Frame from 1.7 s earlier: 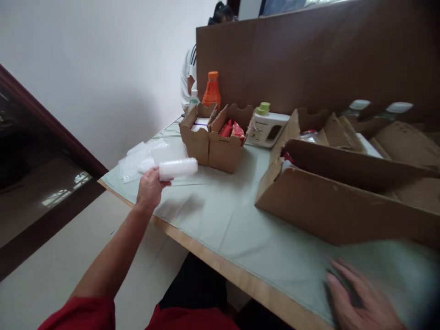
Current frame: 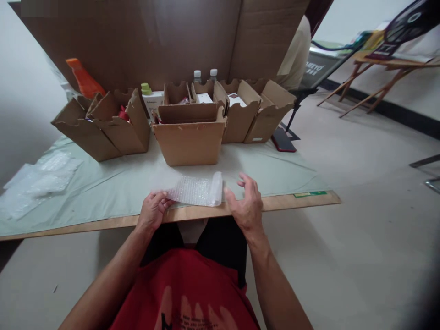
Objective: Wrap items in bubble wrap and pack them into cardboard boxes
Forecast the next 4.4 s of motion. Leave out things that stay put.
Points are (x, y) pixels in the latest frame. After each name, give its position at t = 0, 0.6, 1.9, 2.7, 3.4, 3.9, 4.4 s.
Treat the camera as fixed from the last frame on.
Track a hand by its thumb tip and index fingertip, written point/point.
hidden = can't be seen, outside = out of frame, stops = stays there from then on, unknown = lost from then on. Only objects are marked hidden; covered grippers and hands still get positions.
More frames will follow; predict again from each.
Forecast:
long bubble wrap strip: (192, 188) (185, 186) (190, 183) (192, 185) (181, 188) (156, 192) (146, 185)
left hand: (168, 193)/(162, 194) (173, 192)/(167, 192) (175, 156)/(168, 140) (165, 194)/(167, 181) (137, 184)/(137, 184) (139, 187)/(148, 175) (146, 209)/(146, 200)
right hand: (227, 188)/(236, 175) (196, 190)/(200, 189) (210, 150)/(211, 144) (218, 184)/(222, 172) (217, 183)/(218, 173) (173, 211)/(174, 199) (170, 205)/(173, 190)

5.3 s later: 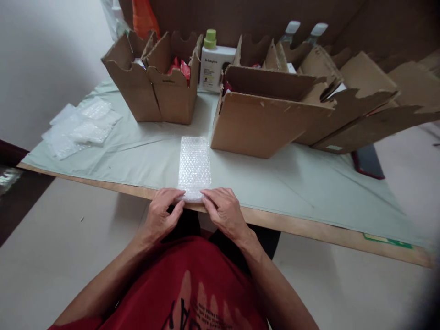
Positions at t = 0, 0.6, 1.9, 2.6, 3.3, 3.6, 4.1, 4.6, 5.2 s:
long bubble wrap strip: (195, 169) (193, 169) (199, 176) (206, 170) (242, 189) (284, 167) (330, 46) (264, 100) (257, 105)
cardboard box with white and maroon pouch: (267, 115) (267, 115) (267, 115) (267, 115) (267, 115) (267, 115) (280, 109) (280, 111) (278, 112)
left hand: (182, 200)/(186, 194) (184, 197)/(185, 185) (187, 187)/(188, 172) (193, 170)/(191, 159) (231, 198)/(240, 189) (248, 140)/(264, 112) (268, 114)/(263, 107) (266, 112)/(262, 107) (263, 109)/(262, 103)
right hand: (203, 196)/(198, 194) (203, 195)/(198, 190) (206, 188)/(202, 183) (212, 181)/(210, 171) (240, 198)/(234, 179) (289, 179)/(284, 167) (339, 61)/(327, 53) (277, 105)/(273, 108) (268, 106)/(276, 108)

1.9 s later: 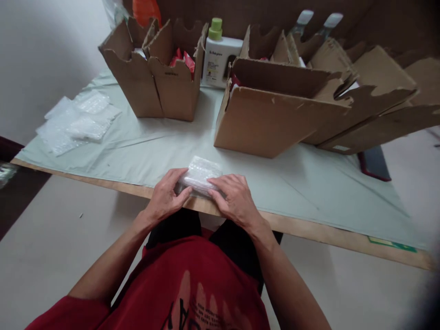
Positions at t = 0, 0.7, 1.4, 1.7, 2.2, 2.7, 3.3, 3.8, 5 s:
long bubble wrap strip: (202, 176) (208, 170) (245, 193) (293, 172) outside (278, 89) (270, 95) (249, 95) (249, 95)
cardboard box with white and maroon pouch: (276, 112) (276, 112) (276, 112) (276, 112) (289, 109) (289, 110) (286, 111) (270, 121) outside
left hand: (189, 187)/(191, 171) (196, 169)/(193, 158) (236, 200)/(245, 191) (257, 140)/(276, 110) (279, 112)/(272, 104) (276, 110)/(271, 104) (273, 106)/(272, 100) (245, 124)/(222, 97) unknown
right hand: (209, 189)/(204, 183) (214, 181)/(213, 171) (246, 200)/(239, 180) (299, 182)/(294, 170) (362, 54)/(348, 45) (286, 102)/(282, 105) (276, 104)/(284, 106) (311, 130)/(326, 109) unknown

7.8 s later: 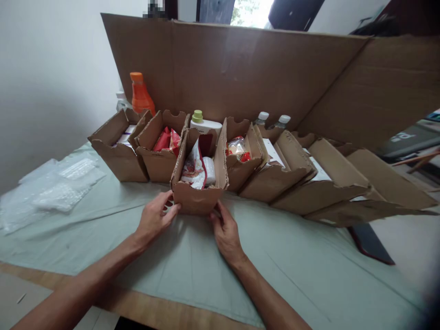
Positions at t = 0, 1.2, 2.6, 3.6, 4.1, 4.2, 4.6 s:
cardboard box with white and maroon pouch: (200, 174) (198, 149) stops
cardboard box with red snack bags: (164, 147) (164, 147) (207, 262) hidden hidden hidden (258, 201)
short bubble wrap sheet: hidden hidden hidden hidden (69, 167) (72, 165) (38, 168)
left hand: (177, 205)/(176, 197) (195, 197)/(196, 185) (153, 275)/(151, 253) (120, 217)/(126, 210) (60, 175)/(64, 163) (62, 167)/(66, 163) (25, 167)/(45, 165)
right hand: (213, 215)/(212, 199) (236, 166)/(234, 156) outside/(293, 267) unknown

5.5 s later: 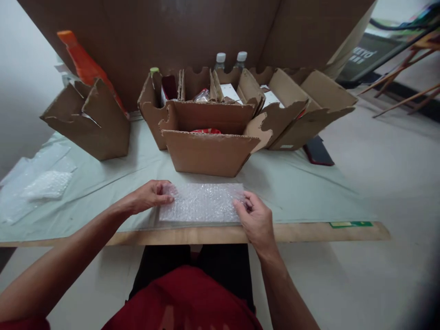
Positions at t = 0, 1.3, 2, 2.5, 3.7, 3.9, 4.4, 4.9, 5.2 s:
short bubble wrap sheet: (203, 203) (204, 202) (200, 201) (197, 202) (201, 217) (200, 210) (200, 208) (203, 212) (205, 210)
left hand: (176, 198)/(174, 198) (183, 174)/(178, 155) (187, 202)/(192, 183) (157, 207)/(158, 192) (184, 256)/(195, 241) (185, 233)/(190, 221) (187, 229)/(187, 214) (188, 226)/(194, 220) (191, 215)/(194, 204)
right hand: (233, 200)/(235, 194) (231, 165)/(232, 158) (213, 194)/(207, 181) (256, 206)/(253, 194) (206, 261)/(203, 241) (219, 257)/(222, 230) (210, 234)/(204, 227) (210, 234)/(210, 218) (217, 228)/(215, 216)

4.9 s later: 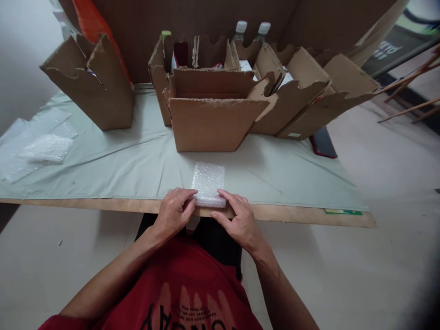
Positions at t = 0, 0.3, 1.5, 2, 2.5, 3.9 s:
cardboard box with red snack bags: (215, 113) (215, 113) (215, 113) (215, 113) (221, 111) (171, 139)
short bubble wrap sheet: (208, 185) (210, 183) (201, 188) (228, 189) (256, 58) (213, 136)
left hand: (192, 197)/(198, 192) (196, 189)/(199, 179) (196, 189)/(195, 176) (203, 176)/(211, 148) (189, 125)/(198, 118) (143, 158)/(138, 165)
right hand: (214, 205)/(215, 191) (221, 201)/(221, 189) (208, 195)/(204, 191) (233, 187)/(232, 190) (273, 69)/(277, 72) unknown

